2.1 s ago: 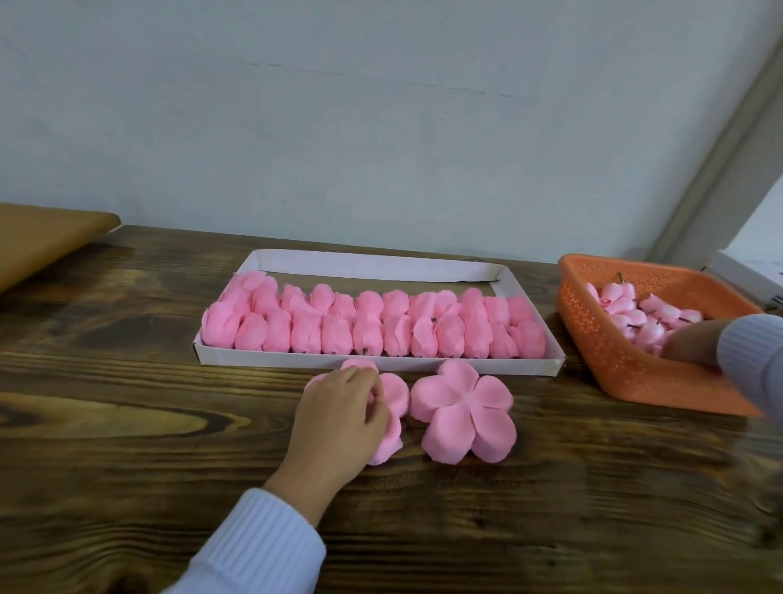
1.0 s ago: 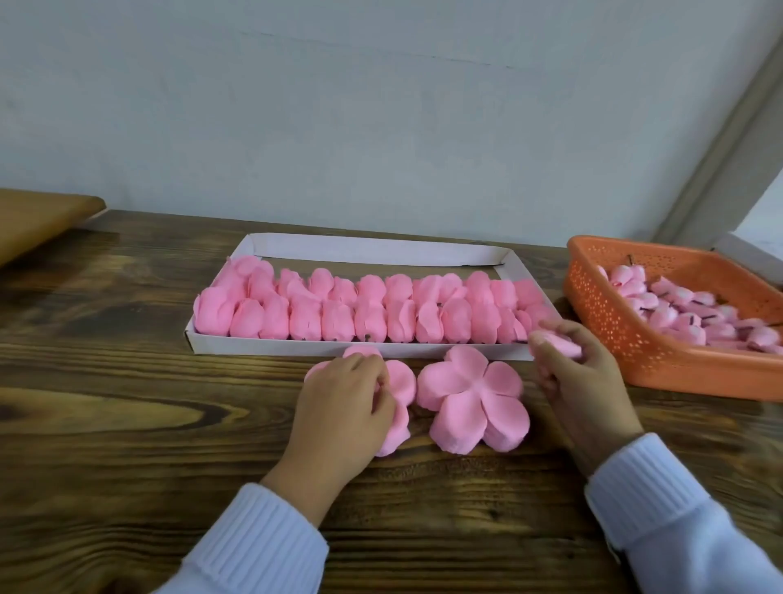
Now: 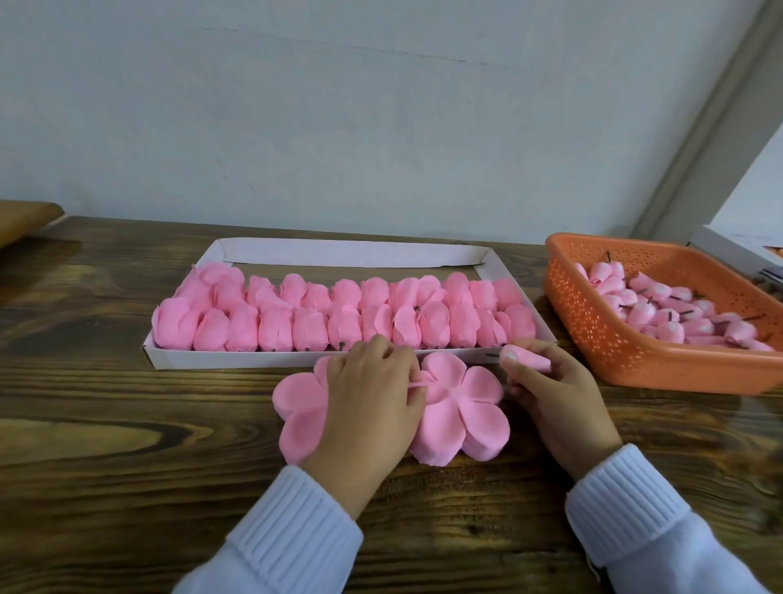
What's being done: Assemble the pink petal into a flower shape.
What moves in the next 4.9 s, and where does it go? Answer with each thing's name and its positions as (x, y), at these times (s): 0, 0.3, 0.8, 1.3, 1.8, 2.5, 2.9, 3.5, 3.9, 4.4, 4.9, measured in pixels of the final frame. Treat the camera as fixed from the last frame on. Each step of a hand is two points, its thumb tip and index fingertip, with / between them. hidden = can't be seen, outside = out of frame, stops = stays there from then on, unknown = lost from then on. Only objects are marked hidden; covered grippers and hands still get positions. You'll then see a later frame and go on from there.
pink rosebud core with stem: (527, 359) (525, 360) (521, 362) (520, 363) (530, 356) (530, 356) (526, 358) (531, 352) (478, 376) (488, 370) (457, 366)
pink five-lobed petal sheet: (454, 394) (454, 394) (454, 394) (452, 393) (446, 386) (431, 364) (422, 362) (424, 364) (421, 366) (426, 362) (445, 361)
left hand: (420, 377)/(417, 372) (407, 371)/(421, 357) (406, 379)/(413, 378) (414, 379)/(411, 377) (418, 348)/(411, 359) (425, 359)/(397, 347) (419, 357)/(405, 342) (421, 364)/(415, 344) (432, 365)/(416, 348) (428, 368)/(422, 352) (438, 347)/(445, 329)
right hand: (503, 358)/(502, 346) (501, 359)/(500, 348) (495, 359)/(493, 354) (497, 361)/(493, 353) (511, 349)/(505, 343) (509, 353)/(503, 346) (504, 355)/(500, 348) (513, 350)/(509, 337) (450, 385)/(462, 357) (454, 373)/(477, 352) (460, 358)/(450, 383)

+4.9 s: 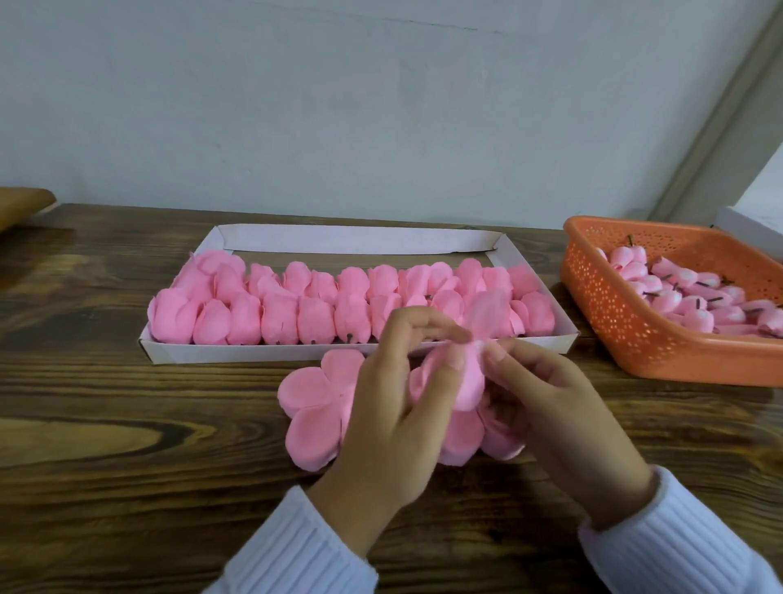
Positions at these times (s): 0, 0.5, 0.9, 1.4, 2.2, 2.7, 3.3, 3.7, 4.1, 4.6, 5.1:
pink rosebud core with stem: (480, 361) (439, 347) (436, 352) (394, 339) (452, 380) (461, 383) (454, 367) (531, 345) (525, 350) (523, 349) (518, 352)
pink five-lobed petal sheet: (465, 355) (440, 349) (438, 353) (394, 339) (452, 380) (461, 383) (454, 367) (531, 345) (525, 350) (523, 349) (518, 352)
left hand: (461, 342)/(467, 321) (464, 300)/(441, 272) (477, 350)/(460, 316) (425, 332)/(421, 309) (499, 399)/(462, 286) (492, 394)/(479, 310) (461, 340)/(438, 274) (420, 341)/(423, 277) (312, 373)/(307, 372) (305, 377)/(307, 366) (313, 370)/(305, 375)
right hand: (481, 353)/(470, 379) (425, 361)/(405, 370) (436, 376)/(402, 367) (471, 335)/(464, 324) (442, 352)/(451, 343) (460, 350)/(457, 352) (418, 375)/(403, 348) (489, 326)/(492, 319) (474, 354)/(482, 333) (474, 351)/(477, 337) (471, 351)/(474, 341)

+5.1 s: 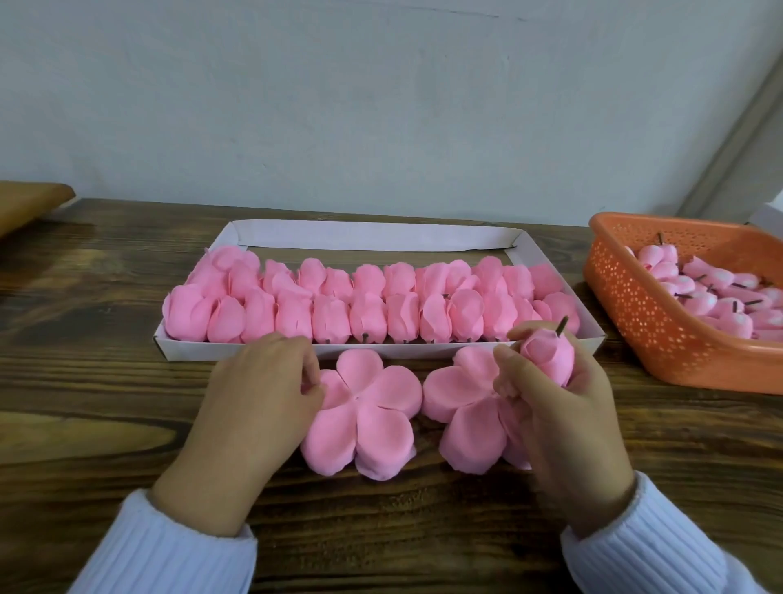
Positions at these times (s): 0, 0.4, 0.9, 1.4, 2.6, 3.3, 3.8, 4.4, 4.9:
pink rosebud core with stem: (547, 358) (546, 357) (547, 357) (546, 357) (548, 358) (532, 365) (541, 363) (559, 364) (577, 369)
pink five-lobed petal sheet: (547, 358) (546, 357) (547, 357) (546, 357) (548, 358) (532, 365) (541, 363) (559, 364) (577, 369)
pink five-lobed petal sheet: (358, 398) (358, 398) (358, 398) (358, 398) (365, 399) (467, 355) (479, 375) (490, 369) (459, 359)
left hand: (327, 370)/(320, 376) (325, 372)/(333, 363) (316, 378)/(317, 375) (312, 369)/(328, 353) (326, 346)/(320, 365) (424, 293)/(428, 327) (455, 363)/(476, 356) (479, 371)/(497, 343) (435, 358)/(469, 340)
right hand: (495, 355)/(498, 346) (494, 356)/(498, 347) (495, 356)/(497, 350) (494, 353)/(501, 345) (496, 355)/(501, 344) (480, 360)/(471, 346) (475, 360)/(495, 369) (493, 353)/(514, 361) (509, 351)/(532, 370)

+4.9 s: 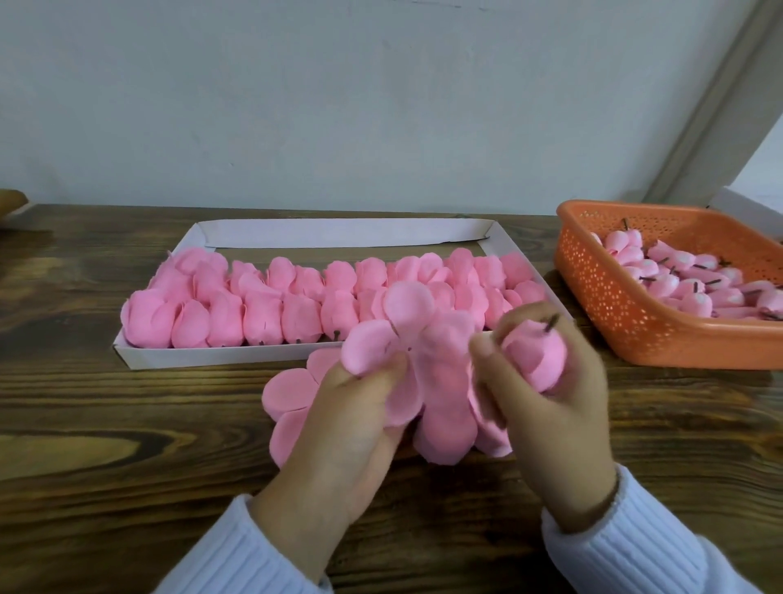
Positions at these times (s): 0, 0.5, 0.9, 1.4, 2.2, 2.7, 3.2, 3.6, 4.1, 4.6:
pink rosebud core with stem: (535, 355) (449, 396) hidden hidden hidden hidden hidden hidden hidden hidden
pink five-lobed petal sheet: (535, 355) (449, 396) hidden hidden hidden hidden hidden hidden hidden hidden
pink five-lobed petal sheet: (411, 352) (445, 345) (472, 385) (459, 389) (430, 381) (401, 373) (417, 392) (441, 401) (434, 398) (442, 394)
left hand: (403, 352)/(434, 332) (426, 354)/(464, 318) (444, 437)/(480, 322) (386, 313)/(436, 315) (424, 346)/(429, 336) (436, 361)/(404, 295) (453, 389)/(442, 308) (479, 401)/(451, 290) (471, 414)/(467, 312) (478, 416)/(470, 323)
right hand: (469, 340)/(492, 359) (407, 416)/(433, 437) (434, 451)/(432, 429) (429, 433)/(450, 377) (443, 336)/(391, 342) (421, 371)/(367, 358) (427, 380)/(417, 358) (432, 374)/(422, 366) (446, 363)/(442, 370) (462, 349)/(460, 365)

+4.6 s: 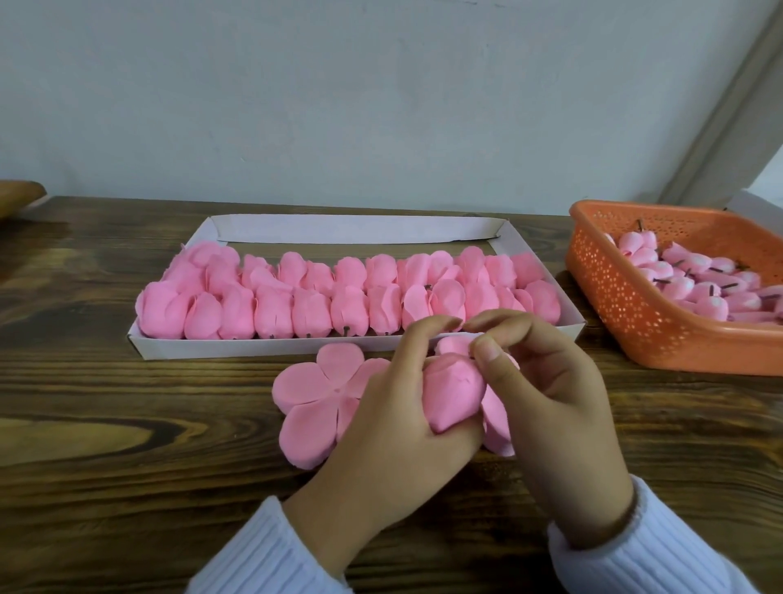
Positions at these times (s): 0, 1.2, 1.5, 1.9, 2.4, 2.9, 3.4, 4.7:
pink rosebud core with stem: hidden (421, 359) (405, 363) (426, 379) (415, 382) (392, 363) (434, 387) (450, 409)
pink five-lobed petal sheet: (453, 391) (424, 360) (414, 365) (432, 379) (426, 378) (406, 359) (439, 383) (456, 402)
left hand: (489, 414)/(483, 320) (485, 368)/(480, 332) (473, 367)/(475, 353) (505, 409)/(496, 359) (503, 405)/(464, 317) (479, 359)/(447, 325) (509, 413)/(486, 329) (498, 436)/(488, 368)
right hand: (474, 347)/(472, 362) (452, 349)/(395, 346) (439, 340)/(388, 377) (439, 356)/(398, 367) (437, 380)/(383, 361) (438, 373)/(401, 365) (463, 348)/(465, 345) (458, 383)/(458, 362)

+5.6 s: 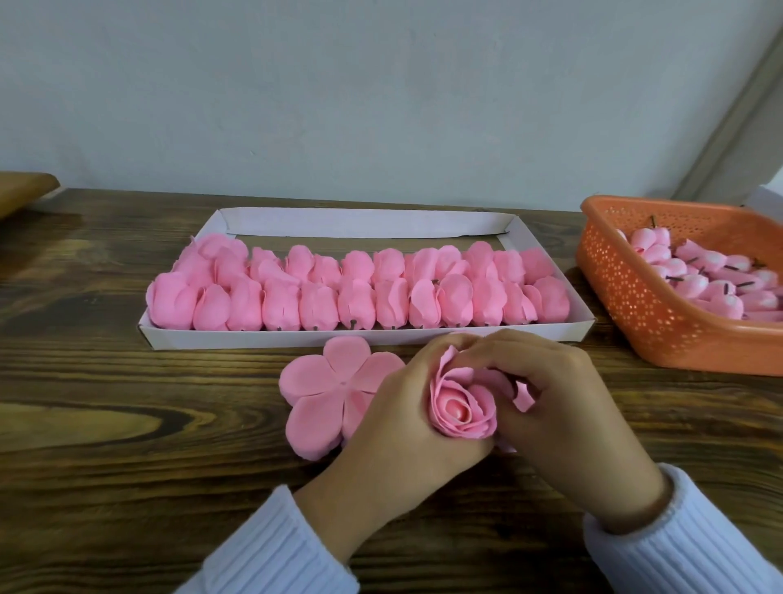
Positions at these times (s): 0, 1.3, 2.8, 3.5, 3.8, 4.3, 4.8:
pink rosebud core with stem: (459, 407) (445, 400) (417, 371) (417, 378) (412, 375) (418, 377) (411, 379)
pink five-lobed petal sheet: (462, 397) (450, 394) (420, 369) (425, 376) (419, 375) stops
left hand: (497, 433)/(507, 352) (500, 404)/(490, 368) (490, 377)/(487, 366) (504, 386)/(499, 368) (502, 385)/(490, 380) (493, 375)/(497, 367) (500, 384)/(486, 385)
right hand: (472, 392)/(437, 370) (451, 401)/(432, 319) (432, 362)/(391, 374) (430, 365)/(400, 365) (440, 382)/(395, 372) (440, 370)/(386, 364) (439, 389)/(389, 372)

